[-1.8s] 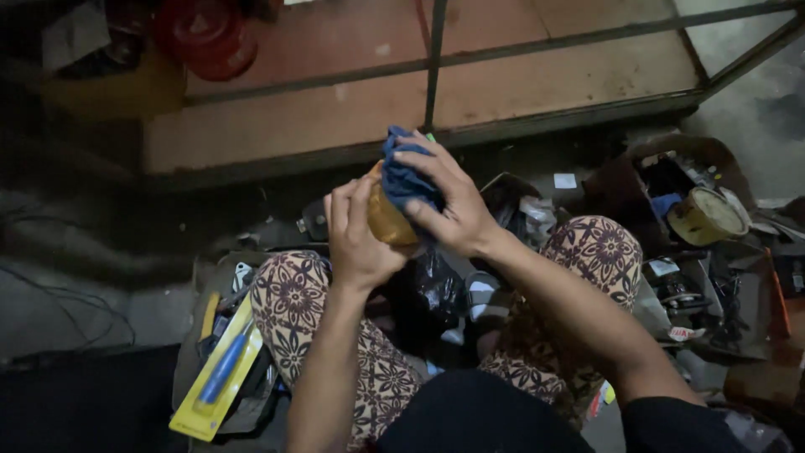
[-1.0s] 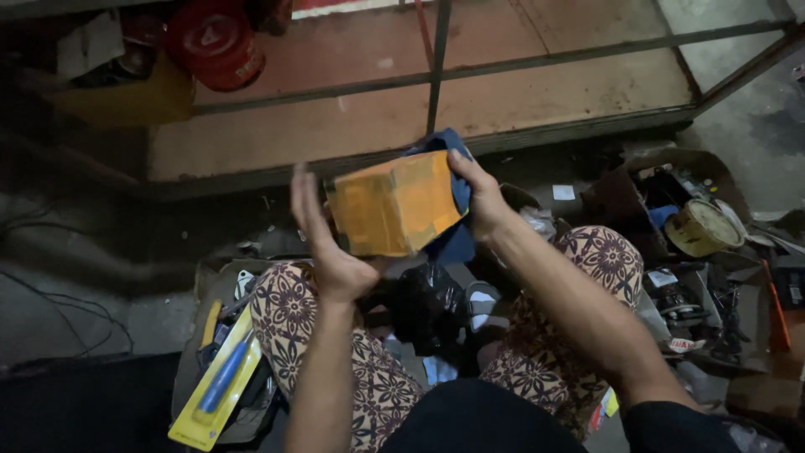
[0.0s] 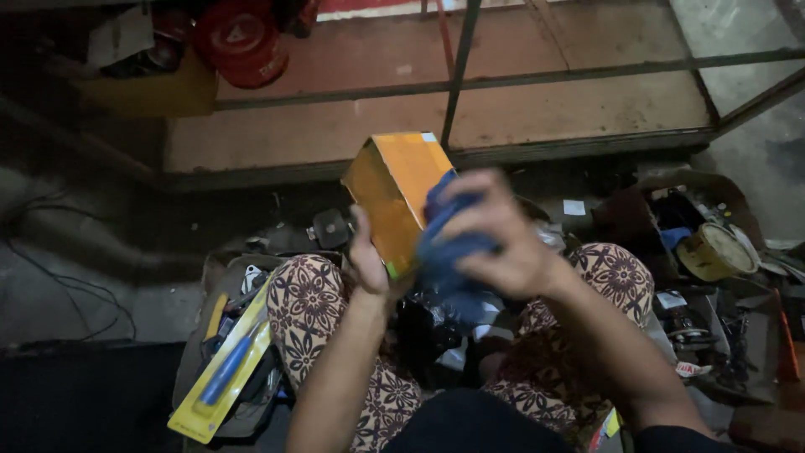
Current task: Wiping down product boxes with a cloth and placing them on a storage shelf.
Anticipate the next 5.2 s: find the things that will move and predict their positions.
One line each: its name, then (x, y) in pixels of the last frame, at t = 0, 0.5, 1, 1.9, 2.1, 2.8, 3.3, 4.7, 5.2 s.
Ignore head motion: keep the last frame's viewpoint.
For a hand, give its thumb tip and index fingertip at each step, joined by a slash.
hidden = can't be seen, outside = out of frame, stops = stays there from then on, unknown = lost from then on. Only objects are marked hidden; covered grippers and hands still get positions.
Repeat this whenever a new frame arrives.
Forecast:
orange cardboard box with barcode label: (400, 199) (382, 198) (391, 212) (438, 237) (448, 239) (365, 201) (368, 202) (399, 232) (315, 190)
blue cloth: (450, 249) (428, 239) (437, 208) (463, 178) (511, 148) (422, 229) (426, 239) (463, 177) (420, 226)
left hand: (350, 216)/(391, 199) (350, 197)/(394, 186) (371, 207)/(409, 195) (426, 233)/(408, 178) (432, 240)/(414, 179) (334, 213)/(363, 194) (330, 206)/(362, 184) (355, 237)/(371, 207) (272, 220)/(294, 178)
right hand: (453, 263)/(447, 234) (415, 261)/(419, 232) (426, 223)/(436, 198) (444, 201)/(465, 172) (510, 133)/(505, 125) (414, 262)/(416, 241) (417, 277)/(423, 257) (459, 173)/(463, 160) (421, 233)/(423, 213)

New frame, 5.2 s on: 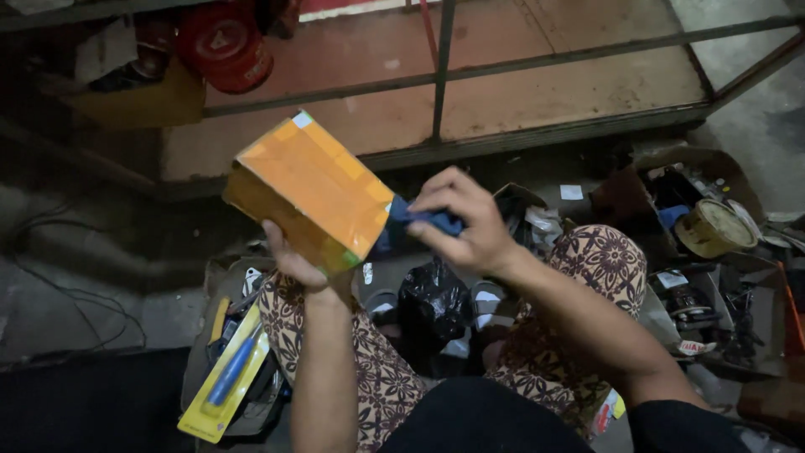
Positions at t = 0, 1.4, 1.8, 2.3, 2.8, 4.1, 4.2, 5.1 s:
orange cardboard box with barcode label: (309, 191) (398, 202) (415, 210) (345, 195) (389, 201) (412, 230) (406, 223) (354, 197)
blue cloth: (415, 223) (433, 190) (462, 173) (413, 213) (443, 198) (462, 171) (449, 184) (408, 216)
left hand: (267, 224)/(289, 179) (397, 214)/(367, 172) (421, 232)/(367, 172) (344, 204)/(298, 189) (354, 214)/(367, 186) (377, 227)/(405, 212) (370, 223)/(401, 206) (333, 212)/(354, 183)
right hand: (417, 230)/(417, 210) (411, 222)/(416, 206) (453, 167)/(460, 156) (394, 253)/(386, 239) (428, 188)/(425, 159) (460, 148)/(456, 143) (438, 170)/(443, 145) (396, 238)/(401, 180)

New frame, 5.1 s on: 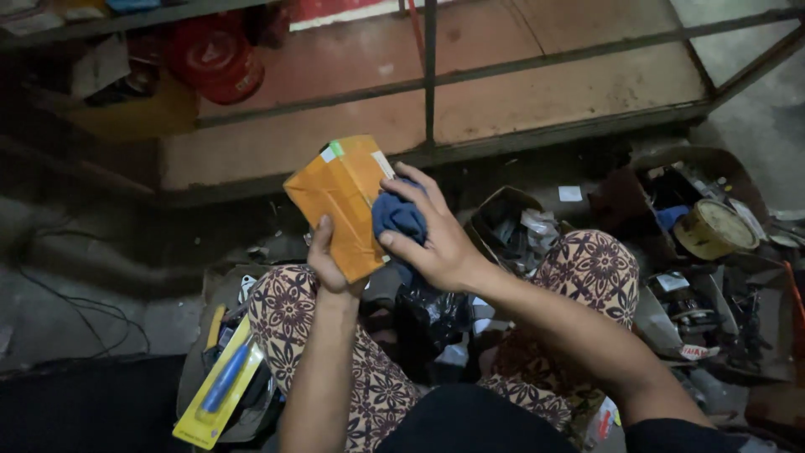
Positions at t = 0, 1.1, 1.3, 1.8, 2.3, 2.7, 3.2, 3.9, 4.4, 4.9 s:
orange cardboard box with barcode label: (346, 201) (407, 231) (417, 236) (410, 224) (414, 216) (412, 201) (363, 200) (411, 236) (399, 219) (371, 201)
blue cloth: (398, 219) (451, 193) (453, 183) (448, 178) (440, 177) (473, 146) (410, 228) (464, 186) (429, 202) (424, 187)
left hand: (326, 217)/(346, 187) (386, 248)/(396, 228) (402, 246)/(411, 223) (363, 227)/(400, 208) (402, 218)/(401, 190) (383, 217)/(408, 203) (345, 218)/(375, 197) (380, 247)/(400, 222) (391, 233)/(403, 216) (353, 214)/(370, 192)
right hand: (387, 242)/(389, 184) (437, 176)/(442, 142) (446, 167)/(450, 137) (452, 151)/(419, 145) (440, 152)/(433, 152) (468, 138)/(476, 110) (407, 242)/(394, 183) (449, 177)/(452, 139) (423, 193)/(426, 143) (420, 180)/(411, 154)

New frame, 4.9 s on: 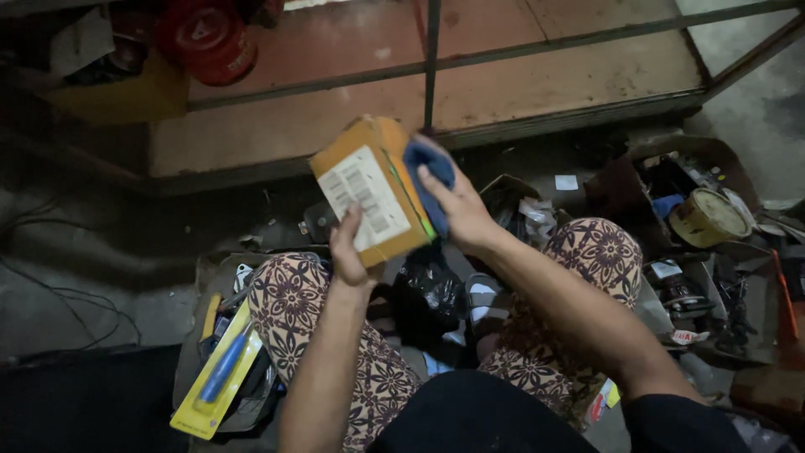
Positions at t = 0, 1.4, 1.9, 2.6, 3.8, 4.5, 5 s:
orange cardboard box with barcode label: (374, 191) (408, 181) (398, 192) (383, 189) (398, 189) (389, 177) (378, 204)
blue cloth: (429, 179) (453, 143) (431, 155) (424, 175) (447, 162) (343, 212) (312, 193)
left hand: (356, 205)/(373, 182) (381, 205)/(400, 190) (393, 208)/(386, 179) (369, 211)/(392, 191) (384, 216)/(398, 195) (330, 203)/(332, 179) (298, 192)/(294, 169)
right hand: (425, 171)/(416, 144) (467, 136)/(409, 146) (429, 161)/(421, 133) (421, 186)/(410, 154) (467, 146)/(452, 130) (427, 206)/(411, 143) (414, 224)/(392, 185)

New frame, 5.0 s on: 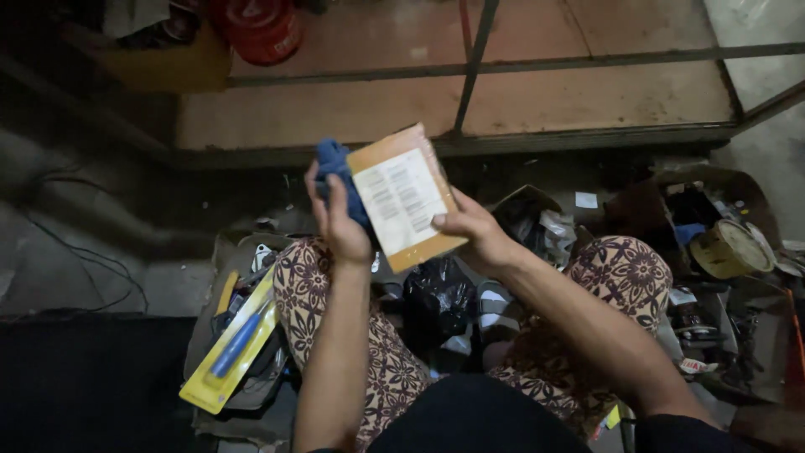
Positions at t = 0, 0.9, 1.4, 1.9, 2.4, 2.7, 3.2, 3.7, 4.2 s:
orange cardboard box with barcode label: (402, 198) (409, 185) (406, 219) (405, 203) (429, 186) (446, 171) (437, 172) (426, 197) (416, 227)
blue cloth: (337, 180) (366, 175) (371, 146) (360, 146) (367, 161) (416, 156) (391, 178) (394, 165) (348, 191)
left hand: (325, 177)/(322, 154) (374, 180)/(364, 163) (406, 163)/(393, 146) (376, 145)/(362, 132) (386, 163)/(368, 148) (436, 179)/(425, 155) (404, 184)/(400, 171) (423, 220)/(424, 191) (368, 167)/(374, 163)
right hand: (438, 220)/(417, 181) (438, 202)/(423, 171) (420, 240)/(432, 185) (423, 236)/(435, 178) (466, 185)/(426, 185) (471, 179)/(436, 170) (470, 181)/(431, 178) (435, 208)/(434, 165) (442, 232)/(415, 194)

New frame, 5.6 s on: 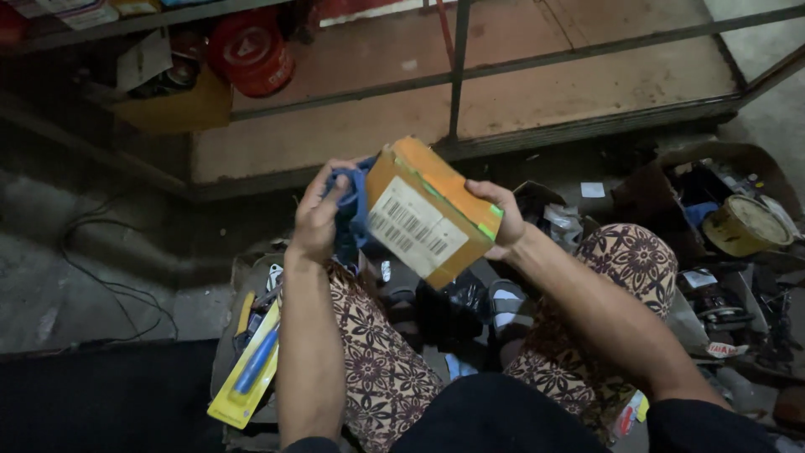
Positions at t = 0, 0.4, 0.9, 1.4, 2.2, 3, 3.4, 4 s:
orange cardboard box with barcode label: (430, 211) (413, 243) (412, 188) (444, 195) (476, 162) (454, 193) (443, 227) (460, 180)
blue cloth: (352, 199) (359, 191) (348, 165) (389, 175) (427, 215) (417, 212) (384, 172) (431, 219)
left hand: (341, 179)/(352, 173) (363, 172)/(371, 176) (349, 179)/(367, 162) (384, 177)/(390, 160) (405, 195)/(414, 177) (413, 192)/(426, 172) (359, 185)/(375, 162) (446, 208)/(452, 188)
right hand: (472, 182)/(429, 189) (447, 208)/(408, 208) (467, 182)/(422, 177) (459, 183)/(446, 158) (500, 163)/(480, 147) (460, 195)/(483, 124) (448, 226)/(449, 154) (477, 165)/(498, 121)

